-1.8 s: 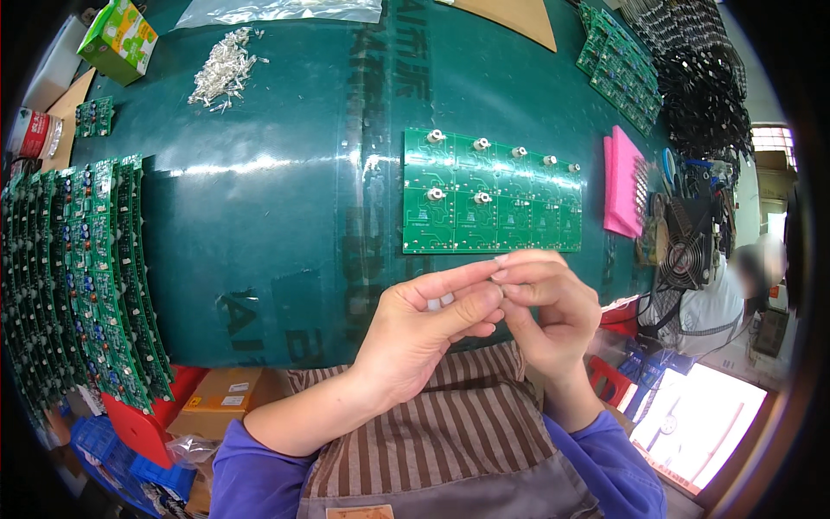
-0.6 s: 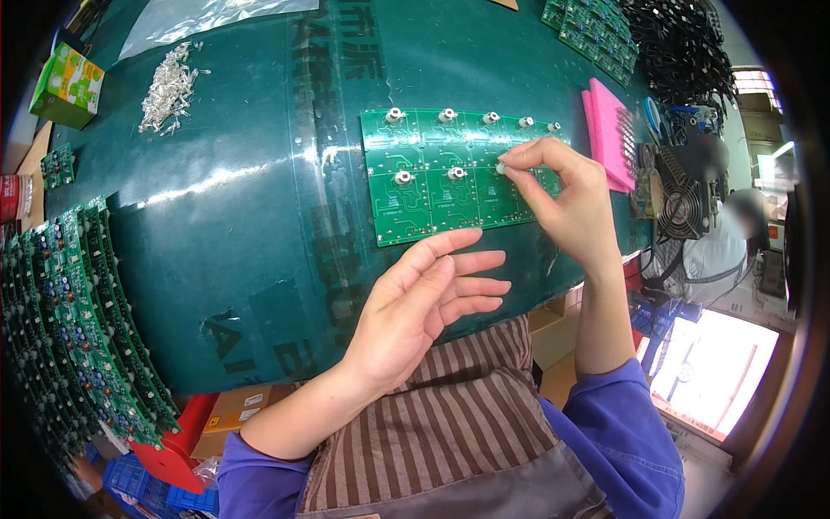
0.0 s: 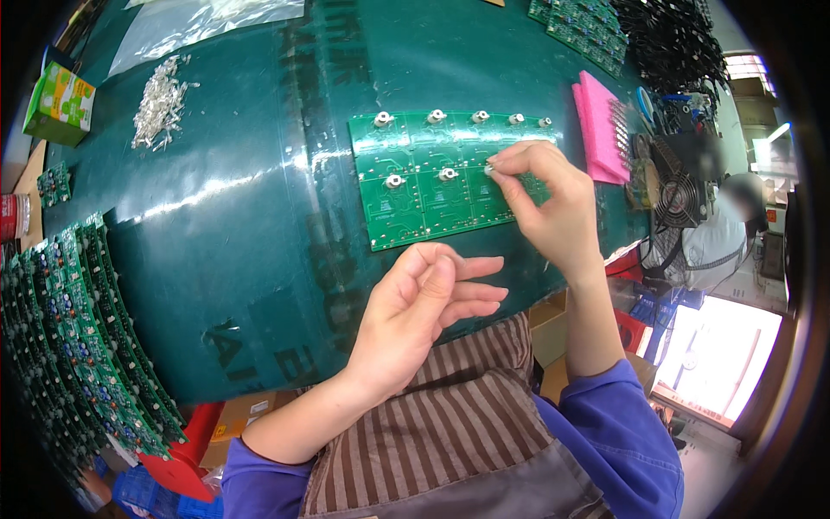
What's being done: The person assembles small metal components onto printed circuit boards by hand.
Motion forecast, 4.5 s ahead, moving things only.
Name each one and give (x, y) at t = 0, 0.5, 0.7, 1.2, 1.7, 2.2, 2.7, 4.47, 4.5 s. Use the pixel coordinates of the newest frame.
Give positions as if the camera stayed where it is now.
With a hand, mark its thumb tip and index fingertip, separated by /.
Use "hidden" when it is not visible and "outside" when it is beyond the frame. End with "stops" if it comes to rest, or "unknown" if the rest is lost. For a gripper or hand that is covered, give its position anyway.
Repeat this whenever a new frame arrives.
small metal component: hidden (621, 144) (618, 141) (493, 279) (478, 274) (528, 157) (523, 158) (515, 161) (515, 161)
small metal component: hidden hidden hidden hidden hidden hidden hidden (563, 199) (560, 228)
few white plastic spacers: hidden hidden hidden (421, 294) (421, 302) (425, 305) hidden (441, 300) (445, 302)
left hand: (442, 257)/(469, 256) (448, 271)/(472, 263) (453, 272)/(471, 256) (462, 281)/(467, 267) (459, 282)/(463, 257) (441, 294)/(447, 264) (436, 298)/(445, 275) (472, 294)/(486, 282) (475, 292)/(488, 282)
right hand: (505, 175)/(507, 170) (617, 145)/(622, 144) (616, 142)/(622, 141) (498, 283)/(511, 274) (489, 270)/(501, 264) (535, 160)/(536, 154) (531, 161)/(533, 155) (586, 188)/(590, 183) (570, 219)/(575, 211)

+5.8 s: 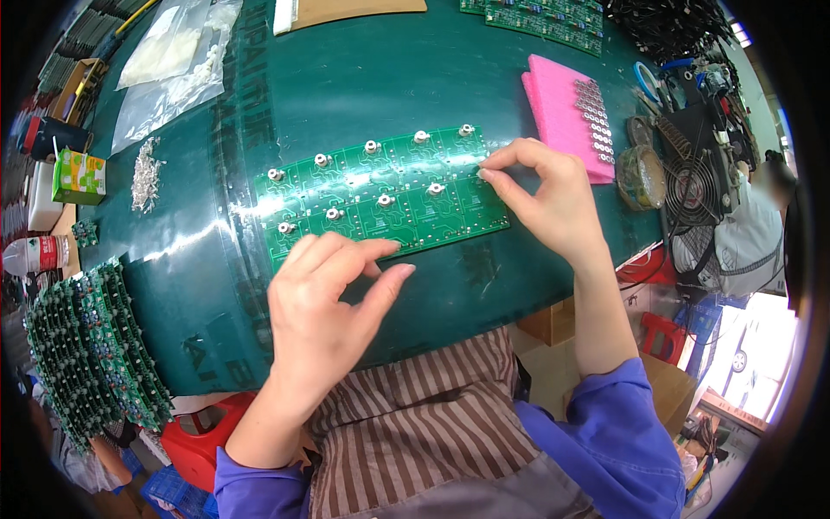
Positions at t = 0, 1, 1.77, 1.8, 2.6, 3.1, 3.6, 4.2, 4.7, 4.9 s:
green circuit board panel: (384, 199) (384, 199) (382, 180) (380, 176) (353, 64) (350, 70) stops
green circuit board panel: (538, 16) (538, 16) (538, 16) (538, 16) outside outside (422, 231) (402, 237) stops
small metal component: (481, 173) (478, 173) (436, 52) stops
small metal component: hidden hidden hidden hidden hidden hidden hidden (578, 102) (524, 159) (469, 257)
few white plastic spacers: hidden hidden hidden hidden hidden hidden (267, 226) (351, 236) (414, 245) (442, 251)
left hand: (396, 274)/(388, 249) (377, 266)/(377, 246) (377, 249)/(378, 232) (377, 245)/(378, 227) (347, 112)/(341, 97) (300, 177)/(306, 159) (253, 220)/(255, 207) (370, 262)/(365, 238) (412, 254)/(412, 229) (433, 260)/(440, 230)
right hand: (495, 174)/(497, 167) (490, 175)/(493, 166) (499, 121)/(508, 108) (497, 102)/(506, 88) (535, 22)/outside (563, 15)/outside (418, 292)/(392, 263) (577, 112)/(581, 105) (536, 174)/(537, 157) (472, 267)/(475, 246)

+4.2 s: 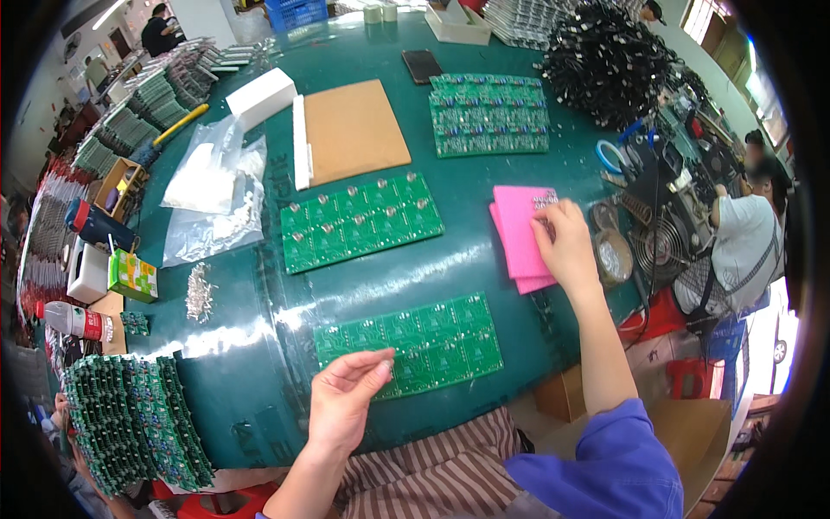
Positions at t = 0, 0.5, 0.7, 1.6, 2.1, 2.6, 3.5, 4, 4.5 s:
small metal component: (539, 215) (483, 287) (440, 364) (443, 338) (456, 333) (461, 331) (473, 316) (478, 312) (471, 297)
handful of white plastic spacers: hidden hidden hidden hidden (267, 173) (271, 171) (231, 178) (221, 198) (253, 243)
few white plastic spacers: (368, 354) (413, 357) (430, 360) hidden hidden hidden hidden hidden hidden
left hand: (383, 371)/(378, 354) (411, 364)/(412, 346) (424, 367)/(428, 346) (246, 208)/(240, 197) (271, 172)/(257, 157) (270, 166)/(261, 159) (218, 159)/(228, 172) (223, 179)/(220, 184) (252, 223)/(258, 232)
right hand: (540, 225)/(542, 217) (497, 295)/(496, 282) (450, 369)/(449, 355) (462, 338)/(461, 328) (474, 335)/(473, 326) (478, 333)/(478, 325) (488, 315)/(489, 308) (493, 311)/(494, 302) (485, 292)/(484, 286)

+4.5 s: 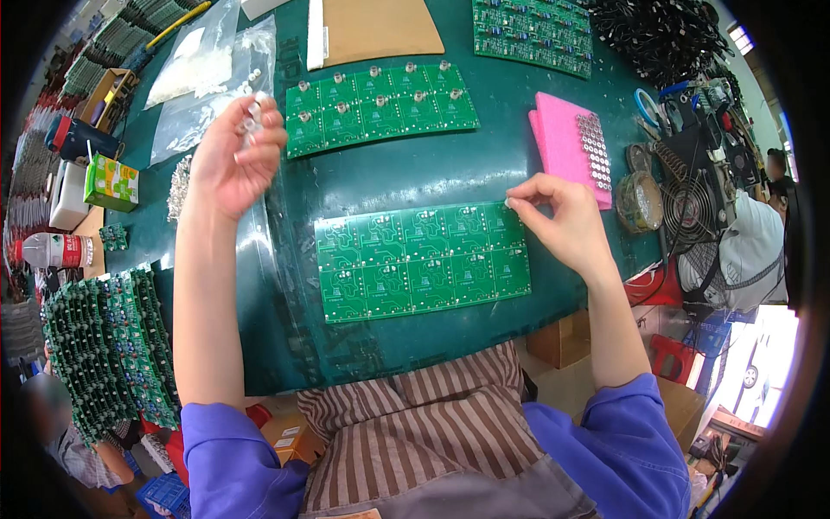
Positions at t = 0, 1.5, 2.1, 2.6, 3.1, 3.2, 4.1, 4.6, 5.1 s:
small metal component: hidden (595, 173) (527, 246) (488, 275) (482, 245) (473, 213) (467, 210) stops
handful of white plastic spacers: (252, 119) (403, 319) (439, 313) (450, 313) (439, 319) (437, 320) (438, 315) (447, 306) (439, 307)
left hand: (254, 97)/(259, 105) (413, 280)/(439, 288) (452, 273)/(477, 281) (456, 273)/(479, 290) (458, 279)/(478, 284) (452, 281)/(472, 276) (446, 281)/(469, 273) (447, 274)/(471, 277) (455, 283)/(473, 275)
right hand: (519, 203)/(518, 196) (598, 176)/(602, 172) (536, 248)/(542, 240) (489, 284)/(498, 277) (491, 249)/(492, 244) (489, 221)/(489, 213) (479, 210)/(485, 205) (481, 213)/(485, 208) (599, 169)/(604, 164)

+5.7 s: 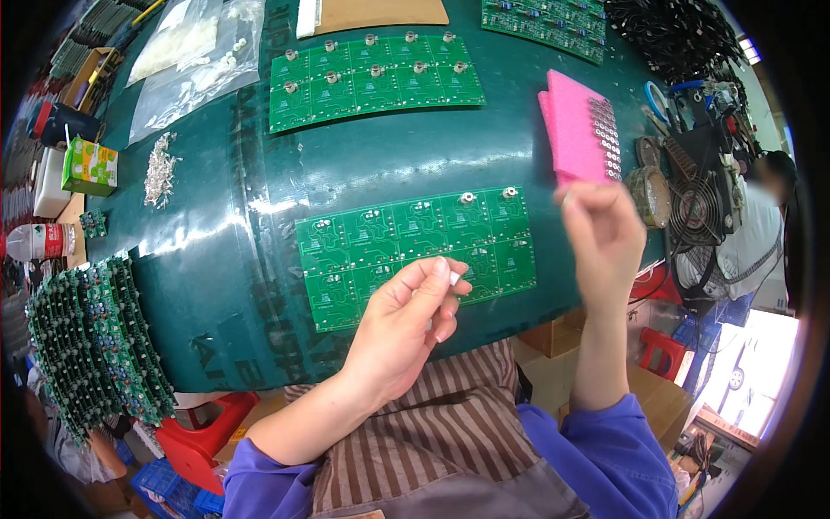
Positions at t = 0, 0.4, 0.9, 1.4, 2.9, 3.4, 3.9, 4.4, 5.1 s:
small metal component: (562, 193) (479, 281) (441, 222) (423, 198) (424, 205) stops
small metal component: hidden hidden hidden hidden (617, 171) (590, 188) (434, 290) (431, 288) (408, 255)
handful of white plastic spacers: (424, 303) (416, 303) (422, 313) hidden (419, 319) (422, 318) (395, 303) (389, 304) (402, 326)
left hand: (441, 264)/(463, 274) (441, 267)/(469, 267) (422, 266)/(449, 256) (429, 272)/(453, 260) (435, 281)/(457, 272) (427, 272)/(451, 258) (409, 268)/(437, 277) (409, 265)/(428, 279) (392, 269)/(428, 261)
right hand: (569, 209)/(578, 203) (480, 290)/(490, 281) (459, 228)/(460, 219) (440, 195)/(441, 190) (621, 173)/(627, 172) (595, 194)/(597, 186) (448, 295)/(450, 284) (449, 299)/(453, 292) (433, 256)/(424, 247)

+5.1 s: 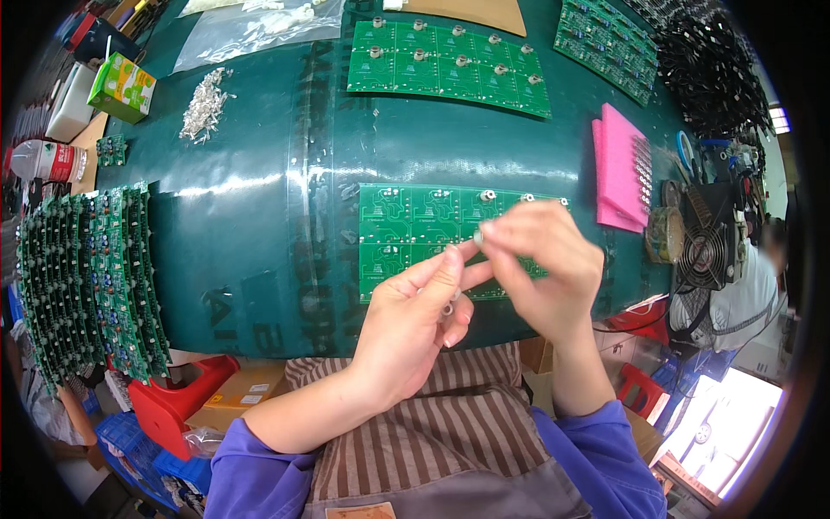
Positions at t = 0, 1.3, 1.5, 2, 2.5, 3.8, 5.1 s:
small metal component: (480, 236) (438, 188) stops
small metal component: hidden hidden hidden hidden (645, 193) (463, 263) (391, 185)
handful of white plastic spacers: (447, 308) (417, 290) hidden hidden hidden (405, 301) (413, 306)
left hand: (454, 248)/(478, 249) (444, 258)/(465, 258) (443, 258)/(464, 259) (441, 264)/(456, 261) (463, 277)/(475, 261) (447, 275)/(460, 263) (397, 249)/(437, 269)
right hand: (491, 244)/(490, 232) (456, 195)/(460, 189) (456, 195)/(460, 190) (519, 194)/(524, 185) (643, 197)/(650, 199) (465, 267)/(472, 260) (406, 185)/(407, 179)

